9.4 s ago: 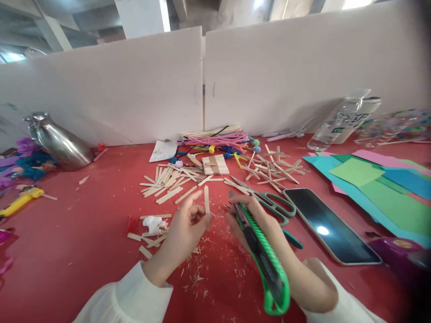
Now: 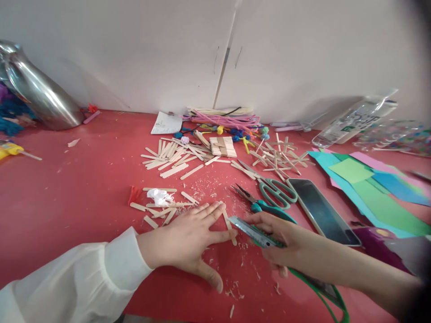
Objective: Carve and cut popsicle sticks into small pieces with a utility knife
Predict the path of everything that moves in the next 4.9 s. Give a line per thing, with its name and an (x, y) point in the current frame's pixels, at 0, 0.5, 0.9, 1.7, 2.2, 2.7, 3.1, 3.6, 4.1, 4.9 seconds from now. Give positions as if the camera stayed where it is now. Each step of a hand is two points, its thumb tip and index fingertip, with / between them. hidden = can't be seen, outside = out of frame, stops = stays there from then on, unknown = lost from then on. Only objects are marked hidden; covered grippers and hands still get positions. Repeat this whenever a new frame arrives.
green utility knife: (276, 247) (256, 239) (249, 235) (276, 242) (268, 242) (271, 230) (289, 265) (278, 246) (270, 242) (272, 244)
left hand: (226, 300)/(237, 234) (224, 303)/(238, 234) (227, 310)/(239, 234) unknown
right hand: (261, 248)/(235, 223) (280, 253)/(235, 222) (269, 251)/(235, 234) (258, 240)/(238, 223) (260, 237)/(235, 226) (258, 231)/(238, 233) (250, 233)/(236, 224) (261, 237)/(235, 225) stops

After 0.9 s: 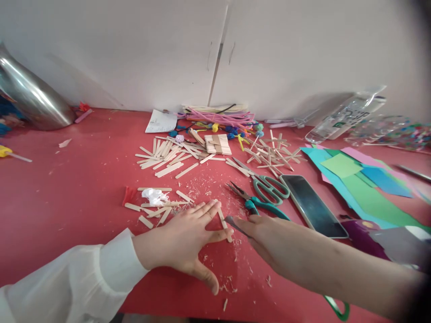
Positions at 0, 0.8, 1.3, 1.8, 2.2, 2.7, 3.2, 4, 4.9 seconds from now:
green utility knife: (242, 231) (268, 238) (260, 238) (264, 226) (280, 260) (269, 242) (262, 238) (264, 240) (262, 234)
right hand: (261, 247)/(230, 231) (251, 236)/(232, 221) (253, 234)/(229, 223) (251, 227)/(232, 230) (243, 230)/(230, 221) (253, 234)/(229, 223) (251, 233)/(230, 225) (251, 233)/(231, 224) (247, 229)/(230, 227)

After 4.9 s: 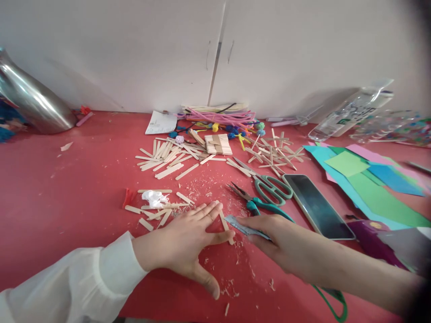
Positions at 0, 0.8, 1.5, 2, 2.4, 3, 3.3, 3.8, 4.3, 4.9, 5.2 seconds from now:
green utility knife: (264, 237) (246, 233) (283, 261) (246, 234) (288, 263) (294, 242) (281, 237) (253, 206) (272, 235) (267, 243) (265, 245)
wooden popsicle stick: (226, 224) (226, 226) (226, 227) (226, 226) (226, 225) (215, 221) (216, 245) (209, 229) (225, 224) stops
left hand: (219, 312)/(237, 234) (219, 305)/(236, 234) (224, 306)/(235, 235) (221, 306)/(237, 234) (224, 311)/(237, 235) (226, 245)/(225, 217) (183, 182)/(199, 158) (198, 273)/(217, 232) (220, 300)/(231, 229) (228, 305)/(235, 228) (226, 306)/(235, 227)
right hand: (249, 232)/(232, 229) (264, 245)/(230, 226) (247, 229)/(232, 223) (261, 240)/(231, 225) (242, 236)/(226, 230) (277, 245)/(259, 215) (268, 236)/(252, 206) (245, 207)/(229, 187) (265, 234)/(235, 215) (259, 239)/(230, 223) (260, 240)/(233, 219)

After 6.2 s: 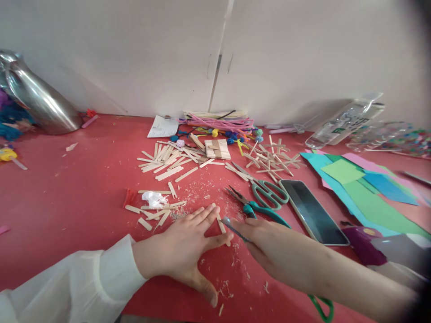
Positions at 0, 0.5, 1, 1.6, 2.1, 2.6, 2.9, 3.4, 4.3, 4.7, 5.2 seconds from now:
green utility knife: (244, 237) (274, 266) (261, 219) (252, 201) (246, 206) (245, 210) (245, 211) (245, 211) (275, 198) (272, 193) (295, 196)
wooden popsicle stick: (222, 226) (223, 226) (222, 228) (227, 193) (225, 208) (227, 214) (225, 214) (228, 217) (226, 228) (228, 229) (223, 233)
left hand: (218, 318)/(233, 234) (219, 314)/(233, 235) (216, 220)/(223, 210) (224, 198)/(220, 203) (221, 196)/(213, 216) (221, 205)/(212, 218) (227, 211)/(212, 219) (222, 207)/(212, 223) (222, 302)/(237, 237) (222, 220)/(221, 224) (211, 233)/(216, 230)
right hand: (254, 244)/(227, 232) (242, 242)/(224, 226) (242, 198)/(237, 182) (238, 185)/(243, 189) (227, 195)/(230, 193) (226, 198)/(231, 196) (226, 201)/(229, 199) (226, 201)/(226, 197) (282, 176)/(265, 163) (285, 179)/(262, 161) (262, 188)/(261, 175)

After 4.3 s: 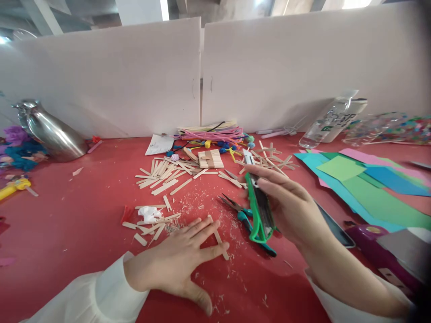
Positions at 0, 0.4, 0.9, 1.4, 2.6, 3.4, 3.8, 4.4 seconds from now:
green utility knife: (257, 202) (255, 198) (274, 198) (267, 223) (267, 227) (268, 231) (267, 232) (261, 246)
wooden popsicle stick: (218, 238) (220, 238) (216, 243) (217, 238) (217, 225) (218, 232) stops
left hand: (216, 319)/(230, 246) (214, 230)/(215, 235) (204, 244)/(209, 241) (202, 319)/(223, 239) (211, 305)/(225, 233) (209, 305)/(224, 240) (209, 305)/(224, 240) (212, 308)/(225, 244)
right hand: (258, 180)/(245, 169) (263, 182)/(243, 167) (242, 193)/(242, 181) (228, 225)/(231, 225) (230, 222)/(226, 226) (232, 225)/(226, 228) (231, 225)/(226, 228) (226, 229)/(227, 236)

